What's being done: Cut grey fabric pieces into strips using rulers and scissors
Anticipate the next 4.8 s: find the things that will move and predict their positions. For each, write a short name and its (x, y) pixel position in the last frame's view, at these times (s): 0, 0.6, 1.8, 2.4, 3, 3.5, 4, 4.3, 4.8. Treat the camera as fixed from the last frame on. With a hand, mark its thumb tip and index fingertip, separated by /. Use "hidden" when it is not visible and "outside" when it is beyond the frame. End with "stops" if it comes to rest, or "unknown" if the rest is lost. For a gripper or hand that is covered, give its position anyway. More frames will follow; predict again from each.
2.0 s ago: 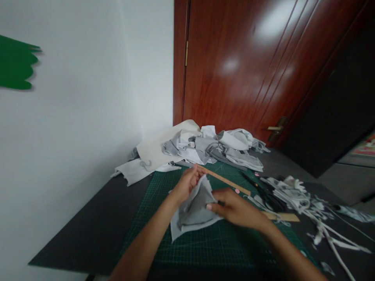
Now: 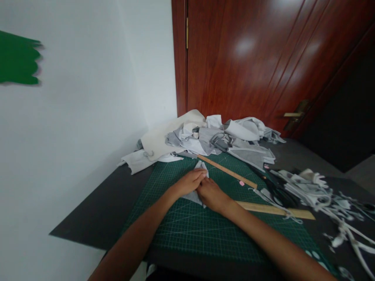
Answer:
square grey fabric piece: (196, 187) (199, 184) (188, 179) (200, 192) (203, 205) (196, 203) (201, 203) (198, 200) (199, 200)
wide pale wooden ruler: (267, 208) (267, 208) (262, 212) (258, 208) (245, 196) (230, 209) (233, 208) (221, 203) (221, 202)
left hand: (204, 174)/(209, 176) (193, 176)/(192, 166) (191, 173)/(193, 176) (206, 202)/(209, 185) (206, 213)/(216, 186) (202, 188)/(211, 183) (198, 186)/(197, 189) stops
right hand: (198, 190)/(192, 184) (216, 184)/(218, 182) (231, 211)/(224, 204) (220, 190)/(216, 191) (215, 198)/(211, 198) (197, 207)/(191, 205) (215, 198)/(213, 199) (208, 200)/(202, 201) (209, 202)/(206, 199)

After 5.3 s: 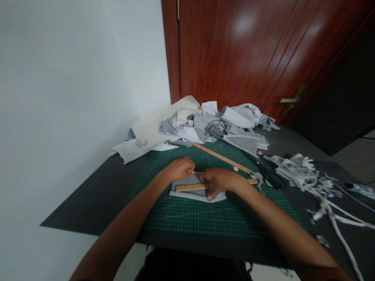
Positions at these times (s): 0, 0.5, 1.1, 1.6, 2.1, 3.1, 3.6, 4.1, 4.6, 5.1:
wide pale wooden ruler: (217, 185) (215, 186) (216, 188) (210, 197) (210, 197) (210, 197) (210, 197) (212, 187) (224, 196) (227, 234)
narrow orange-brown wooden ruler: (221, 157) (221, 157) (221, 157) (221, 157) (221, 157) (205, 184) (204, 180) (204, 176) (204, 170) (205, 181)
left hand: (192, 172)/(190, 174) (191, 171)/(193, 172) (197, 178)/(199, 178) (200, 175)/(198, 174) (198, 176)/(194, 178) (192, 172)/(188, 172) (199, 163)/(199, 164) (202, 179)/(199, 179) (206, 189)/(203, 187) (211, 211)/(207, 210)
right hand: (212, 199)/(204, 186) (204, 185)/(199, 183) (201, 186)/(196, 180) (202, 173)/(200, 176) (223, 158)/(223, 158) (210, 186)/(209, 185) (201, 177)/(197, 179) (203, 173)/(199, 174) (202, 168)/(199, 170) (202, 178)/(199, 179)

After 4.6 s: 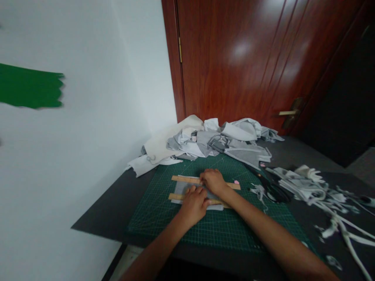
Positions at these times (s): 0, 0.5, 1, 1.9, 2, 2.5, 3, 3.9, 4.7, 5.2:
wide pale wooden ruler: (212, 201) (210, 228) (206, 239) (208, 224) (207, 226) (206, 223) (205, 221) (205, 226) (207, 230) (208, 231)
narrow orange-brown wooden ruler: (205, 182) (206, 192) (206, 189) (206, 186) (206, 186) (207, 186) (206, 187) (206, 189) (207, 185) (208, 183)
left hand: (208, 200)/(205, 199) (212, 222)/(208, 221) (206, 234)/(211, 226) (223, 257)/(211, 214) (223, 265)/(212, 218) outside/(211, 222) (222, 277)/(211, 234) outside/(206, 227) (226, 279)/(210, 227) (225, 279)/(211, 228)
right hand: (204, 180)/(202, 182) (204, 189)/(202, 191) (205, 187)/(203, 190) (205, 185)/(203, 186) (205, 185)/(203, 186) (205, 185)/(204, 186) (200, 195)/(199, 195) (202, 194)/(200, 195) (209, 185)/(205, 184) (210, 184)/(206, 182)

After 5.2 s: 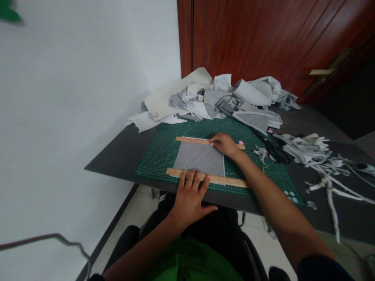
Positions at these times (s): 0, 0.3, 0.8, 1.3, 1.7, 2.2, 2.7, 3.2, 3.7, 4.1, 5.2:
left hand: (217, 209)/(209, 177) (218, 208)/(209, 178) (219, 210)/(209, 180) (219, 209)/(210, 178) (221, 213)/(210, 180) (221, 212)/(210, 180) (220, 210)/(209, 179) (219, 208)/(209, 179) (219, 208)/(209, 177) (220, 209)/(210, 176) (224, 215)/(207, 180)

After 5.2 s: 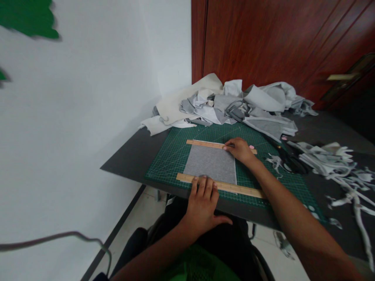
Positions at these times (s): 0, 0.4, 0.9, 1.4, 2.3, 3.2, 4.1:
left hand: (235, 224)/(217, 185) (223, 185)/(216, 187) (221, 185)/(217, 188) (221, 186)/(217, 188) (220, 186)/(217, 187) (223, 188)/(218, 189) (223, 188)/(219, 189)
right hand: (225, 147)/(224, 146) (224, 146)/(223, 147) (223, 145)/(223, 147) (223, 145)/(222, 147) (235, 147)/(236, 148) (222, 146)/(223, 148) (225, 147)/(224, 149)

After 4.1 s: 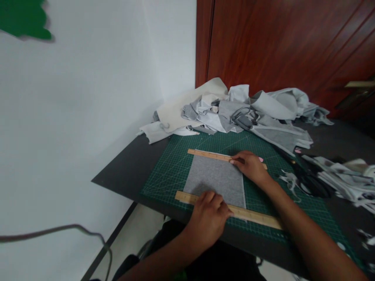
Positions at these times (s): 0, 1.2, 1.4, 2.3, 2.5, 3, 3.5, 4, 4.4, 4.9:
left hand: (231, 212)/(226, 212) (231, 210)/(227, 203) (230, 210)/(226, 202) (228, 209)/(226, 203) (228, 210)/(226, 204) (228, 208)/(228, 205) (227, 207)/(230, 206) (227, 208)/(229, 205) stops

